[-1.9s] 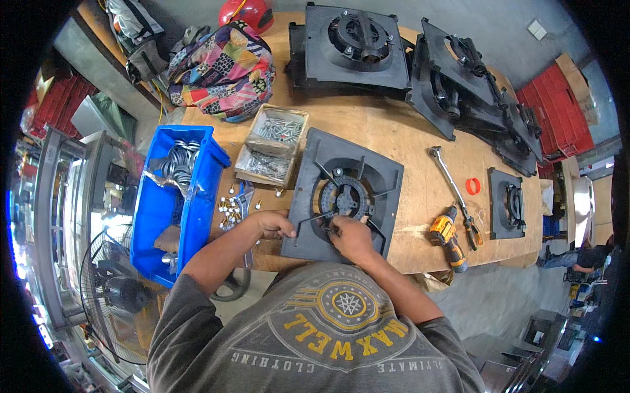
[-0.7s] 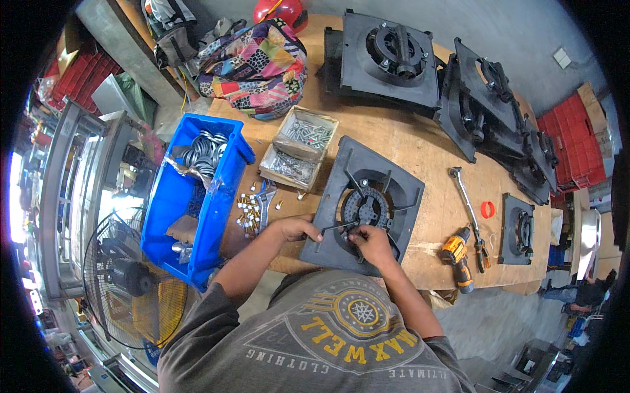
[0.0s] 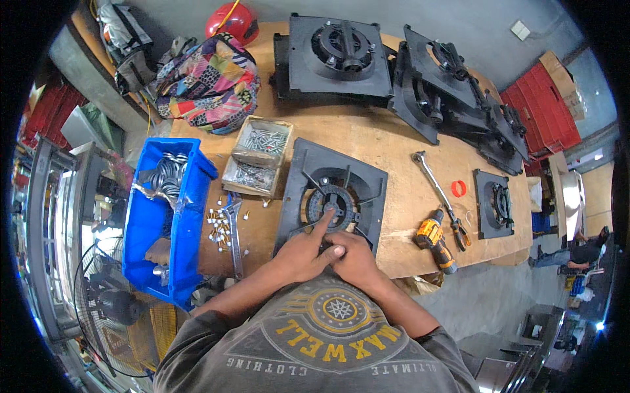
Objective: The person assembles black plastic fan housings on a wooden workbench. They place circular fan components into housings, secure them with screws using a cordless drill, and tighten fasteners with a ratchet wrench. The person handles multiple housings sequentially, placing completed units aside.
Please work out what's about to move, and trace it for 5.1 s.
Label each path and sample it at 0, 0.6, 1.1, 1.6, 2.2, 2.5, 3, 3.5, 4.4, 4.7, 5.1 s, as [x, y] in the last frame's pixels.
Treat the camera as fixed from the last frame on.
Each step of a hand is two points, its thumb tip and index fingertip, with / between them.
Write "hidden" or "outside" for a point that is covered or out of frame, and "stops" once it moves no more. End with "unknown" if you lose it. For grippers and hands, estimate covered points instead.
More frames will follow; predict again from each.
left hand: [341, 249]/[328, 209] [334, 248]/[337, 223] [297, 206]/[300, 203] [287, 198]/[282, 199] [248, 209]/[246, 200] [271, 181]/[271, 176] [274, 185]/[272, 181] [286, 165]/[287, 164] [273, 172]/[271, 167] [264, 168]/[263, 162] [260, 211]/[254, 205]
right hand: [328, 250]/[326, 239] [339, 249]/[338, 241] [362, 221]/[367, 220] [360, 216]/[365, 215] [428, 240]/[438, 218] [430, 244]/[442, 218] [430, 247]/[446, 225] [383, 225]/[395, 203] [379, 215]/[385, 193] [398, 215]/[405, 196] [434, 241]/[444, 227]

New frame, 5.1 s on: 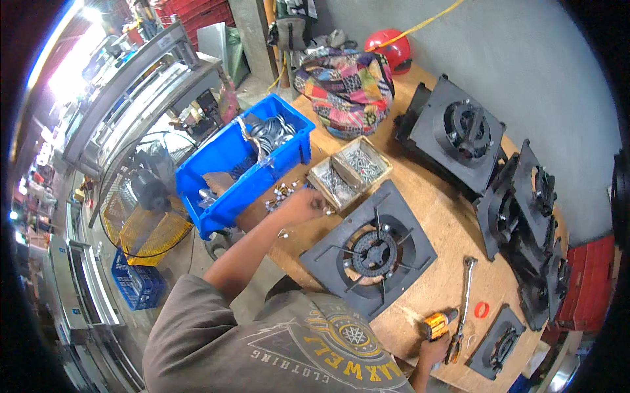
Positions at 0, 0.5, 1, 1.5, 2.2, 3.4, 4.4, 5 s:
yellow and black cordless drill: [436, 326] [443, 327] [384, 305] [373, 295] [367, 293] [368, 292] [369, 294] [374, 286]
left hand: [320, 214]/[320, 206] [308, 234]/[312, 224] [327, 250]/[334, 247] [339, 252]/[347, 250] [341, 250]/[349, 248] [341, 247]/[349, 248] [342, 251]/[350, 252] [347, 249]/[355, 250]
right hand: [430, 339]/[447, 334] [433, 337]/[448, 332] [374, 325]/[383, 307] [365, 318]/[371, 304] [361, 312]/[369, 301] [361, 311]/[369, 300] [364, 313]/[371, 302] [368, 310]/[378, 298]

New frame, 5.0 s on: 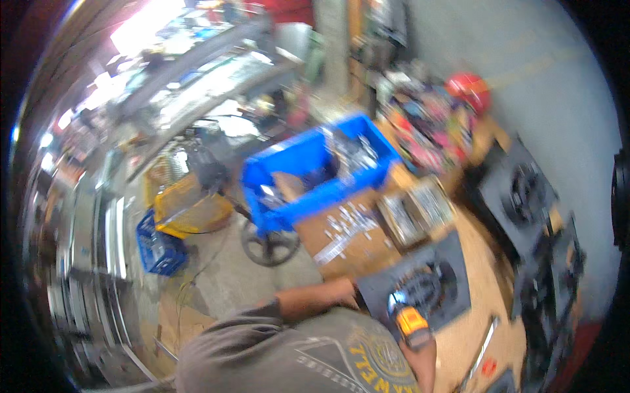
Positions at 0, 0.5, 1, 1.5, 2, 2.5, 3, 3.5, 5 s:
yellow and black cordless drill: [411, 323] [414, 316] [414, 315] [413, 316] [410, 323] [405, 329] [411, 319] [408, 321] [454, 307]
left hand: [392, 282]/[398, 285] [394, 281]/[399, 283] [395, 281]/[399, 284] [387, 273]/[391, 274] [412, 267]/[405, 275] [407, 260]/[404, 280] [408, 259]/[405, 280] [409, 254]/[406, 274] [398, 267]/[401, 262]
right hand: [398, 344]/[409, 334] [394, 315]/[405, 303] [392, 311]/[403, 299] [393, 314]/[404, 301] [398, 346]/[410, 332] [391, 349]/[401, 337] [403, 341]/[412, 326] [400, 341]/[410, 330] [440, 320]/[449, 306]

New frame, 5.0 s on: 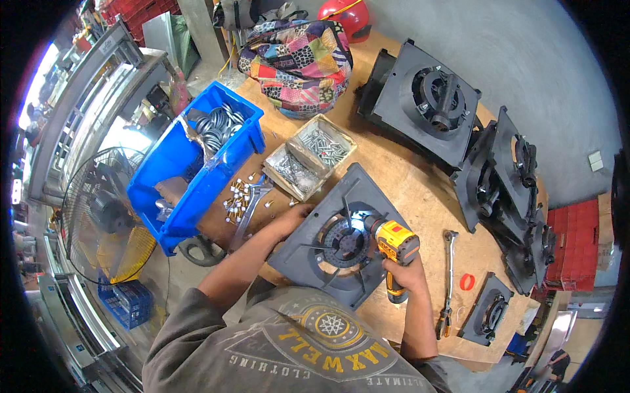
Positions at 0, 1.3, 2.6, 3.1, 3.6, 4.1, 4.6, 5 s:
black square burner housing: [343, 241] [345, 239] [345, 238] [345, 237] [345, 237] [345, 238] [353, 238] [378, 243]
yellow and black cordless drill: [395, 244] [400, 237] [398, 239] [390, 234] [391, 231] [392, 228] [419, 265] [429, 296]
left hand: [316, 222]/[319, 214] [355, 212]/[367, 220] [355, 200]/[370, 219] [341, 172]/[355, 183] [345, 181]/[354, 193] [343, 179]/[352, 193] [363, 202]/[350, 181] [418, 242]/[436, 222]
right hand: [383, 262]/[389, 243] [386, 257]/[390, 239] [386, 258]/[392, 237] [394, 253]/[395, 230] [394, 246]/[391, 223] [396, 247]/[392, 225] [401, 273]/[418, 257] [405, 301]/[425, 288]

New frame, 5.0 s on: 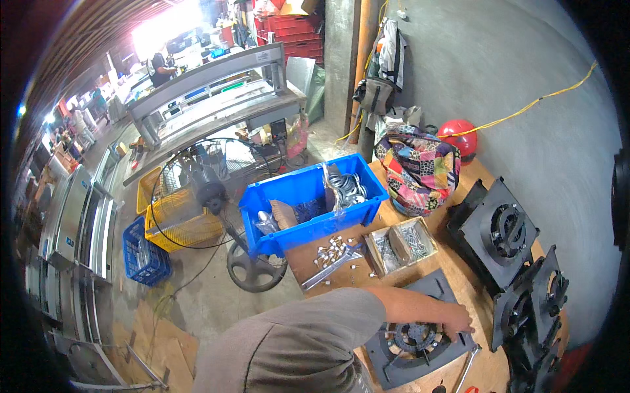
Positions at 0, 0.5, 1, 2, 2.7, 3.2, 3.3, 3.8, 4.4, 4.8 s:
black square burner housing: [415, 335] [414, 335] [410, 333] [407, 327] [408, 326] [406, 326] [407, 326] [407, 327] [398, 327] [399, 328]
yellow and black cordless drill: [439, 389] outside outside [447, 359] [451, 345] [453, 343] [455, 348] [433, 353] [428, 335] [431, 323]
left hand: [450, 342]/[470, 330] [421, 313]/[434, 300] [372, 318]/[367, 310] [422, 284]/[424, 276] [413, 298]/[411, 291] [412, 289]/[408, 288] [398, 284]/[393, 281] [348, 282]/[348, 274] [379, 304]/[383, 303] [389, 310]/[393, 311]
right hand: [418, 387]/[438, 382] outside outside [431, 365]/[437, 357] [441, 358]/[446, 347] [444, 359]/[451, 348] [446, 363]/[456, 349] [419, 367]/[432, 351] [416, 350]/[424, 335] [425, 342]/[430, 330]

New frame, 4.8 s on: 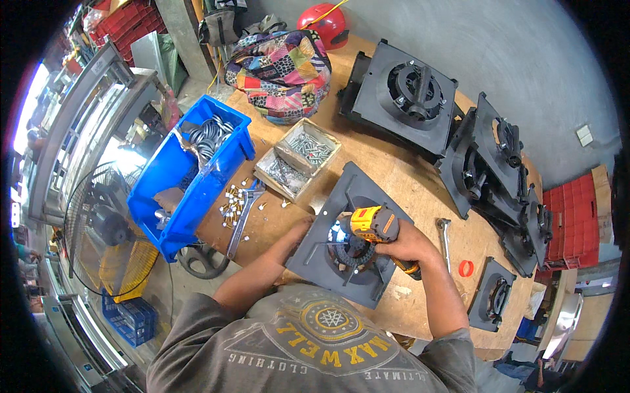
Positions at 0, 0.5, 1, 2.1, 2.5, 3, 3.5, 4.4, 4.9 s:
left hand: [327, 228]/[333, 226] [327, 228]/[333, 225] [329, 227]/[335, 229] [328, 223]/[335, 229] [326, 223]/[334, 230] [325, 220]/[333, 228] [322, 215]/[331, 226] [333, 199]/[328, 207] [335, 202]/[328, 210]
right hand: [378, 250]/[378, 233] [379, 249]/[377, 230] [378, 250]/[377, 229] [378, 252]/[377, 231] [378, 250]/[377, 230] [377, 249]/[375, 230] [376, 249]/[375, 230] [390, 239]/[375, 221] [391, 240]/[376, 220]

